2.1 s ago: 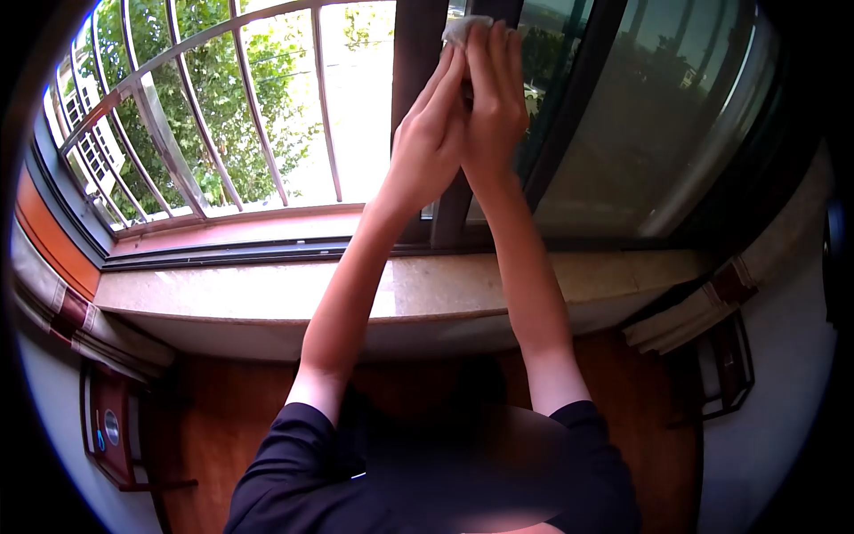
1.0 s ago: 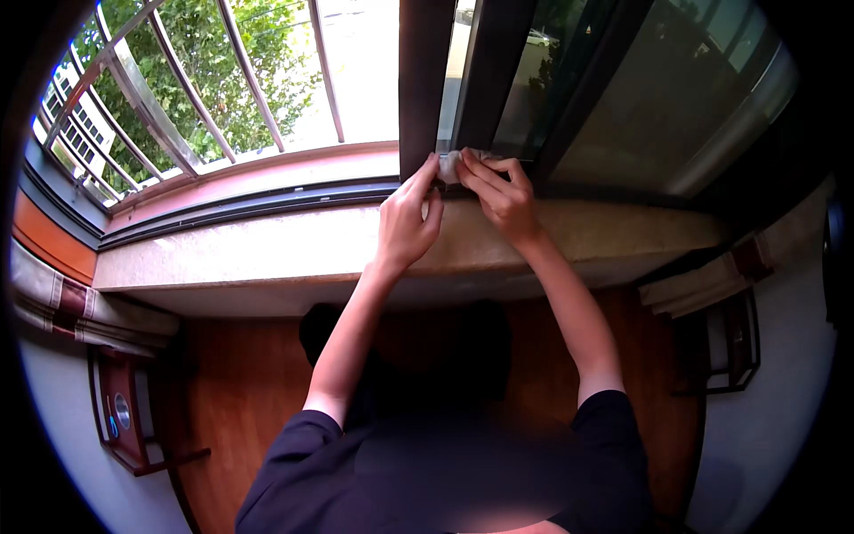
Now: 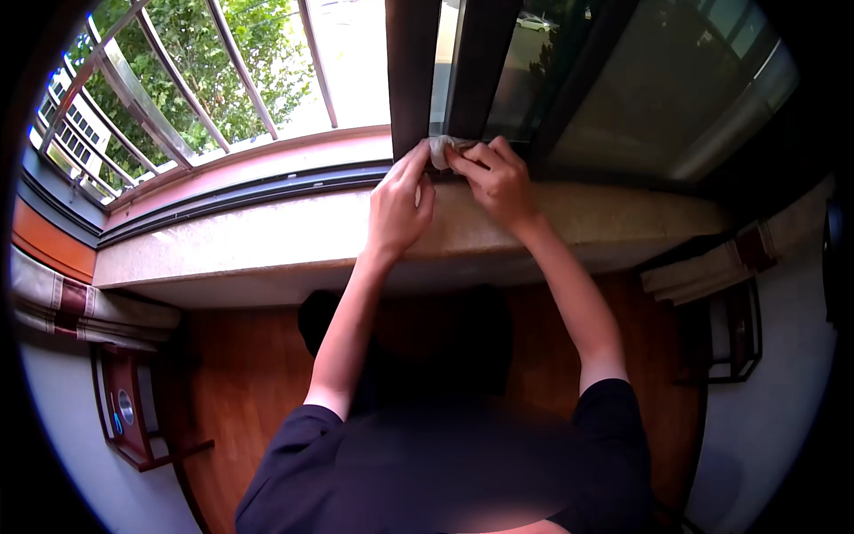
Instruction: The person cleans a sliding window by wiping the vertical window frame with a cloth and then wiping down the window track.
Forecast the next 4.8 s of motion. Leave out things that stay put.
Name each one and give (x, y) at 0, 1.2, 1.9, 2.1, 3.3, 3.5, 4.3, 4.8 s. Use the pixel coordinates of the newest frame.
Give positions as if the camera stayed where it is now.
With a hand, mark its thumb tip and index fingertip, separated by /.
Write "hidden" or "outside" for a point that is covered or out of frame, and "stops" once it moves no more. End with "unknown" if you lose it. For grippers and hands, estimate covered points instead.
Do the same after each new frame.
small white cleaning cloth: (446, 151) (459, 109) (461, 159) (453, 146) (469, 71) (454, 159) (399, 122) (396, 44)
left hand: (423, 179)/(426, 142) (415, 195)/(424, 154) (413, 198)/(409, 154) (411, 198)/(409, 152) (411, 199)/(402, 154) (412, 198)/(399, 152) (400, 190)/(390, 145) (399, 117)/(391, 62)
right hand: (471, 170)/(447, 149) (483, 130)/(463, 100) (476, 172)/(456, 149) (475, 152)/(454, 134) (484, 87)/(466, 59) (469, 168)/(447, 151) (414, 143)/(398, 114) (405, 68)/(387, 41)

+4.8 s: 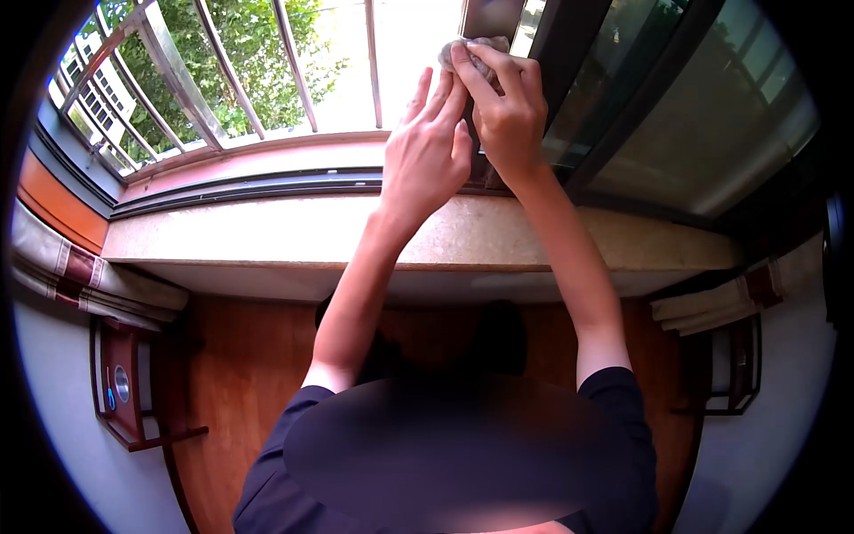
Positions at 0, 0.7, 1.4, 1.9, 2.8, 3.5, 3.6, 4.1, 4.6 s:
small white cleaning cloth: (467, 55) (471, 69) (461, 164) (465, 83) (483, 60) (472, 113) (481, 82) (486, 54) (475, 92)
left hand: (461, 128)/(460, 71) (413, 168)/(415, 131) (420, 183)/(426, 158) (432, 190)/(445, 155) (433, 193)/(443, 151) (458, 150)/(464, 114) (458, 119)/(471, 90) (458, 72)/(482, 56) (448, 113)/(466, 96)
right hand: (472, 80)/(461, 51) (470, 89)/(462, 69) (464, 180)/(463, 174) (472, 100)/(454, 83) (490, 71)/(483, 54) (474, 128)/(473, 119) (484, 97)/(484, 84) (493, 75)/(490, 55) (488, 115)/(474, 92)

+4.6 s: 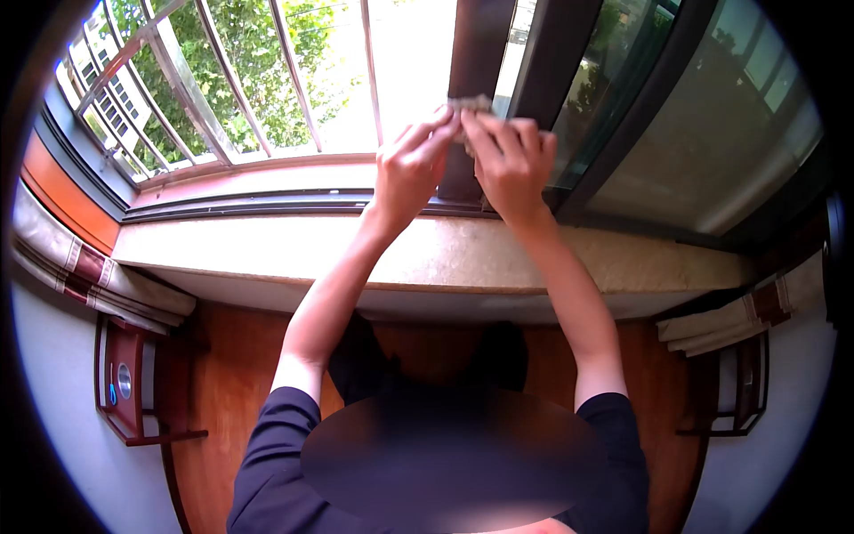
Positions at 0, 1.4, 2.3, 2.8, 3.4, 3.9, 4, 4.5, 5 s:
small white cleaning cloth: (467, 115) (478, 24) (462, 135) (449, 195) (442, 195) (385, 193) (373, 193) (310, 197) (359, 192)
left hand: (441, 136)/(458, 119) (448, 56)/(472, 27) (441, 153)/(452, 146) (437, 209)/(446, 196) (433, 202)/(431, 200) (365, 197)/(367, 195) (359, 196)/(361, 193) (306, 198)/(306, 190) (345, 188)/(342, 187)
right hand: (481, 138)/(466, 115) (493, 60)/(482, 28) (471, 150)/(467, 143) (460, 205)/(453, 200) (450, 194)/(439, 185) (396, 193)/(395, 188) (382, 188)/(379, 182) (314, 199)/(312, 190) (365, 193)/(363, 188)

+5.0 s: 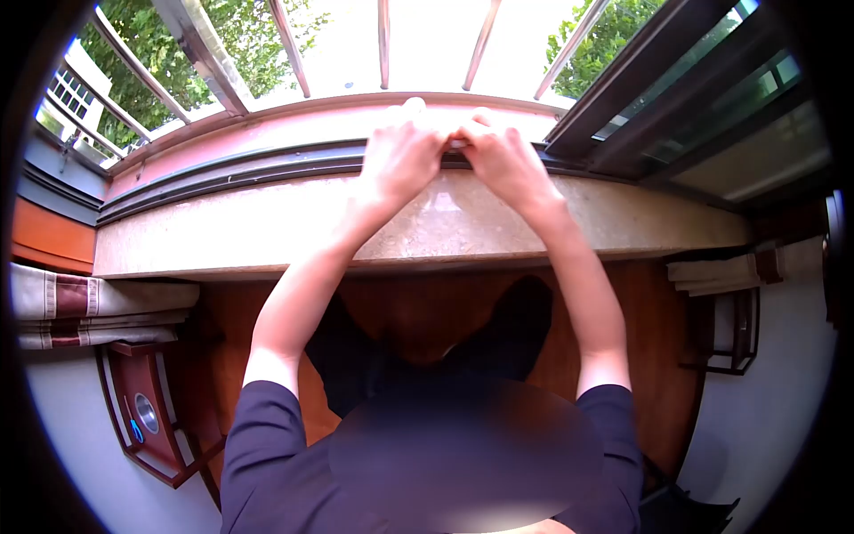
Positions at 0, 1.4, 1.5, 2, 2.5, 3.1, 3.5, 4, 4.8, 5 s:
small white cleaning cloth: (456, 142) (458, 145) (460, 145) (316, 152) (408, 149) (349, 150) (307, 152) (385, 146) (376, 147) (383, 146)
left hand: (440, 137)/(432, 134) (441, 138)/(440, 136) (430, 143)/(446, 136) (289, 154)/(299, 149) (384, 146)/(398, 139) (321, 151)/(328, 148) (295, 146)/(299, 144) (359, 148)/(365, 143) (351, 150)/(370, 134) (360, 154)/(372, 137)
right hand: (464, 143)/(459, 137) (479, 141)/(461, 135) (478, 146)/(461, 136) (329, 146)/(328, 149) (436, 142)/(416, 141) (360, 143)/(349, 145) (325, 148)/(312, 149) (395, 145)/(381, 138) (395, 147)/(381, 138) (398, 141)/(389, 132)

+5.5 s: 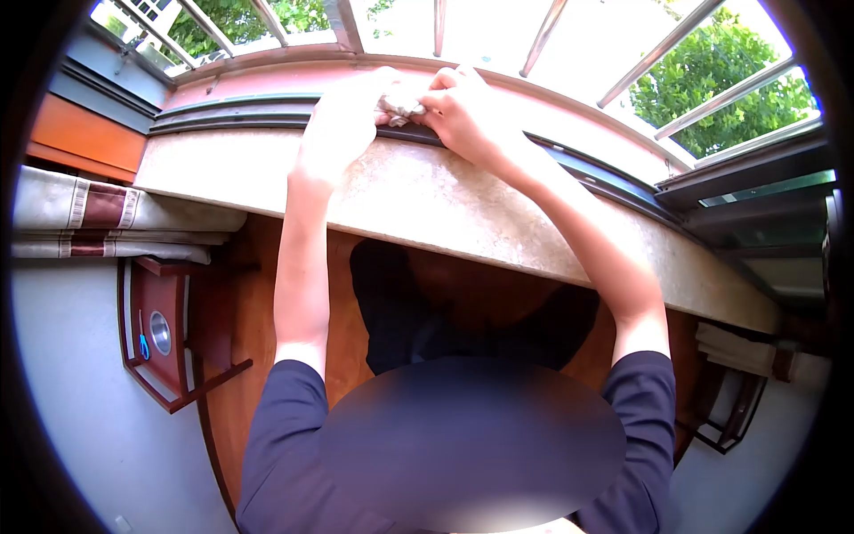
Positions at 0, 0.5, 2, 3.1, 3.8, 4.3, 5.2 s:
small white cleaning cloth: (402, 105) (448, 120) (355, 96) (333, 96) (479, 124) (475, 125) (462, 116)
left hand: (381, 105)/(399, 86) (432, 120)/(447, 96) (345, 102)/(355, 85) (318, 96)/(325, 82) (474, 144)/(467, 124) (474, 149)/(469, 120) (458, 164)/(452, 112)
right hand: (422, 109)/(419, 99) (469, 126)/(471, 111) (369, 102)/(376, 107) (336, 105)/(356, 100) (492, 126)/(491, 114) (489, 133)/(489, 117) (482, 130)/(471, 109)

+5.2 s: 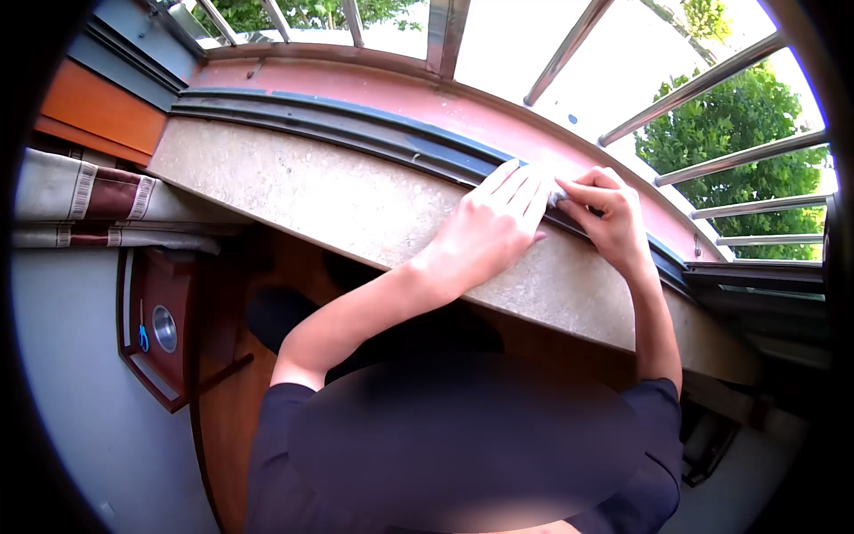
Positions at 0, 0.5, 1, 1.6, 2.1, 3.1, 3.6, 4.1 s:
small white cleaning cloth: (551, 188) (401, 129) (495, 164) (363, 117) (476, 154) (439, 143) (337, 112) (460, 152)
left hand: (539, 237)/(545, 184) (397, 160)/(395, 126) (491, 205)/(484, 155) (361, 139)/(361, 119) (479, 210)/(466, 157) (433, 180)/(432, 144) (333, 131)/(331, 115) (454, 193)/(451, 152)
right hand: (565, 205)/(559, 181) (418, 144)/(410, 123) (513, 176)/(508, 156) (378, 134)/(379, 121) (490, 171)/(484, 152) (461, 158)/(450, 142) (358, 129)/(349, 120) (481, 165)/(480, 154)

